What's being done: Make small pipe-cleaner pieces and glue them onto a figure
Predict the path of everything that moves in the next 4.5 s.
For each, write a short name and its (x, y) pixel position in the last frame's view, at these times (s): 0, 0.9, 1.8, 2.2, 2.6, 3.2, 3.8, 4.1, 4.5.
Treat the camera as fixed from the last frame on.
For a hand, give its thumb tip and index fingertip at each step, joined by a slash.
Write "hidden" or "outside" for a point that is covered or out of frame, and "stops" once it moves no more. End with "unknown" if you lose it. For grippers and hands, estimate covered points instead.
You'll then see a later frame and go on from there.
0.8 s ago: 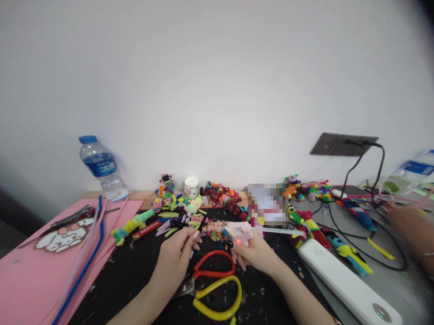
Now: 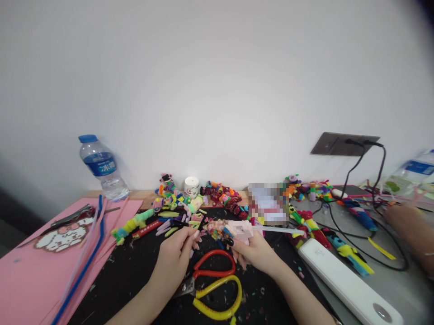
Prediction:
right hand: (228, 242)/(237, 258) (228, 243)/(235, 253) (229, 242)/(235, 253) (229, 242)/(235, 253) (229, 240)/(235, 253) (230, 239)/(235, 250) (230, 237)/(237, 249) (231, 235)/(237, 248) (231, 235)/(237, 245)

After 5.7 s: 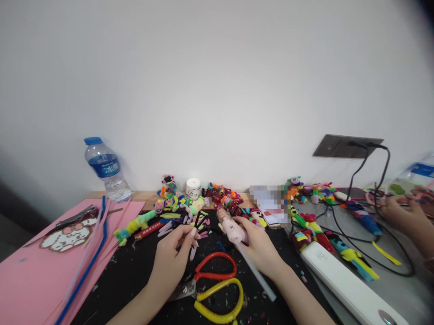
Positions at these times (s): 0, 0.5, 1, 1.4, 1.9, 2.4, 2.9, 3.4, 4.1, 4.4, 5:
pink hot glue gun: (232, 229) (223, 238) (217, 231) stops
short black pipe-cleaner piece: (197, 220) (216, 236) (220, 248) stops
left hand: (194, 233)/(198, 237) (203, 241)/(207, 251) (210, 250)/(210, 263) (210, 250)/(211, 263) (210, 255)/(214, 248) (210, 255)/(216, 251) (209, 254)/(216, 250) (210, 253)/(215, 246) (210, 254)/(216, 250) (210, 254)/(217, 251) (210, 255)/(217, 255)
right hand: (236, 238)/(232, 222) (235, 242)/(228, 221) (228, 246)/(219, 241) (227, 246)/(221, 245) (228, 246)/(222, 246) (227, 247)/(221, 247) (227, 248)/(221, 248) (227, 248)/(221, 246) (225, 250)/(220, 247) stops

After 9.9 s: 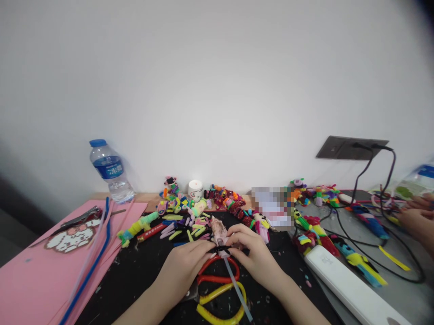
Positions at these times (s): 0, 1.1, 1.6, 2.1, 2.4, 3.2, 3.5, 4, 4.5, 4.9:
short black pipe-cleaner piece: (221, 248) (221, 255) (221, 255) (221, 253) (219, 243) (231, 227) (232, 223) (222, 246) stops
short black pipe-cleaner piece: hidden hidden hidden hidden hidden (189, 220) (205, 228) (214, 247) stops
left hand: (211, 253)/(217, 248) (214, 260)/(221, 259) (214, 260)/(221, 260) (213, 257)/(220, 258) (204, 249)/(211, 248) (179, 231)/(186, 226) (187, 239)/(198, 231) (203, 255)/(212, 247) stops
right hand: (232, 249)/(227, 249) (227, 256)/(220, 255) (228, 257)/(221, 255) (230, 254)/(225, 254) (234, 243)/(230, 242) (244, 249)/(232, 228) (245, 245)/(234, 225) (233, 251)/(225, 245) stops

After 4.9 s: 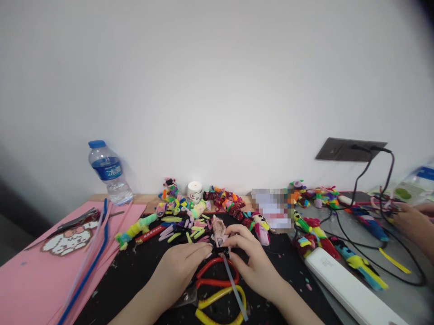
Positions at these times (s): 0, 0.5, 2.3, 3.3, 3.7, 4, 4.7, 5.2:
left hand: (204, 257)/(214, 252) (204, 257)/(214, 253) (170, 238)/(169, 244) unknown
right hand: (234, 252)/(224, 249) (232, 250)/(223, 250) (244, 234)/(235, 231) (244, 234)/(236, 234) (243, 234)/(236, 235) (243, 233)/(236, 236) (239, 242)/(231, 241) (240, 242)/(232, 242)

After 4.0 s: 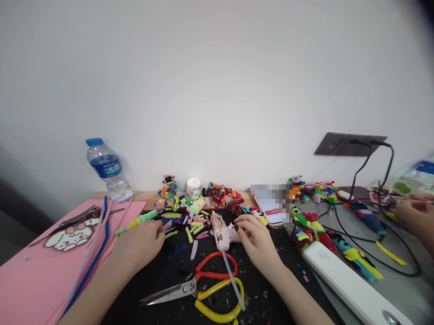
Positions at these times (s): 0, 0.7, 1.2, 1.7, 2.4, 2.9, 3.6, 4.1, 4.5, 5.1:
short pale pink pipe-cleaner piece: (194, 250) (194, 250) (194, 250) (194, 250) (192, 251) (193, 249) (195, 247) (204, 247) stops
left hand: (159, 229)/(160, 236) (188, 260)/(185, 264) (179, 254)/(191, 253) (180, 258)/(184, 262) (188, 261)/(189, 262) (200, 255)/(198, 265) (192, 250)/(192, 250) (201, 248)/(202, 252) (199, 247)/(200, 250) (197, 248)/(201, 250)
right hand: (241, 227)/(234, 231) (237, 236)/(229, 235) (238, 236)/(230, 237) (237, 236)/(228, 234) (235, 240)/(224, 235) (231, 242)/(222, 239) (233, 241)/(223, 239) (222, 257)/(208, 247) (218, 260)/(206, 252) (218, 261)/(204, 255)

